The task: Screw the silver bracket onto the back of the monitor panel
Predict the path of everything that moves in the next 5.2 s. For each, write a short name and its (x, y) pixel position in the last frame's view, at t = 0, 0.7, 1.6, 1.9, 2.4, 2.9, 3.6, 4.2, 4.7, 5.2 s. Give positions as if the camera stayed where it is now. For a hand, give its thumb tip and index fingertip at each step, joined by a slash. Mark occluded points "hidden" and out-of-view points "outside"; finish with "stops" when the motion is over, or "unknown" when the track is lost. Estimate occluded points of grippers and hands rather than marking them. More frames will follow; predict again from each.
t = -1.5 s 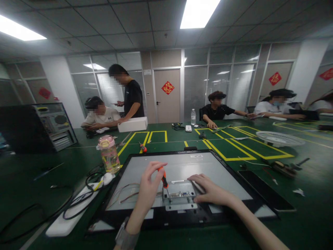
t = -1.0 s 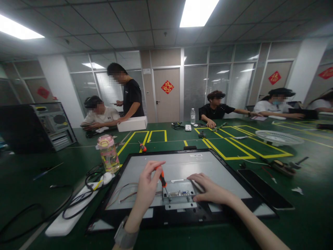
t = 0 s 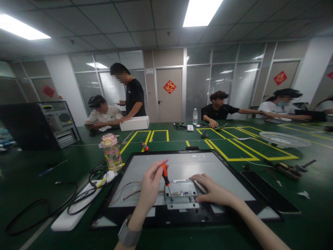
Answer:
left hand: (163, 167)/(168, 162) (163, 166)/(168, 163) (166, 168)/(167, 166) (165, 168)/(170, 165) (166, 168)/(169, 165) (163, 167)/(169, 164) (167, 170)/(173, 166) stops

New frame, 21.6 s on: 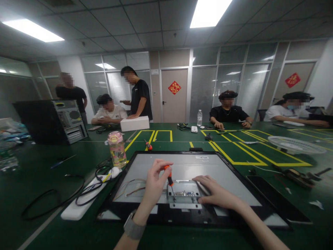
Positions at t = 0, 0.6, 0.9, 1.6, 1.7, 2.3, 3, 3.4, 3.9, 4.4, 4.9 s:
orange and black screwdriver: (170, 181) (171, 181) (171, 181) (172, 182) (170, 181) (177, 177) (183, 181) (192, 186) (187, 181) stops
left hand: (170, 167)/(173, 165) (168, 166)/(173, 166) (168, 166)/(174, 166) (170, 168)/(176, 166) (171, 169)/(174, 165) (173, 167)/(168, 160) (183, 174)/(179, 166) (192, 176)/(197, 174) (185, 168)/(188, 163) (187, 172)/(190, 163) (186, 172)/(190, 164)

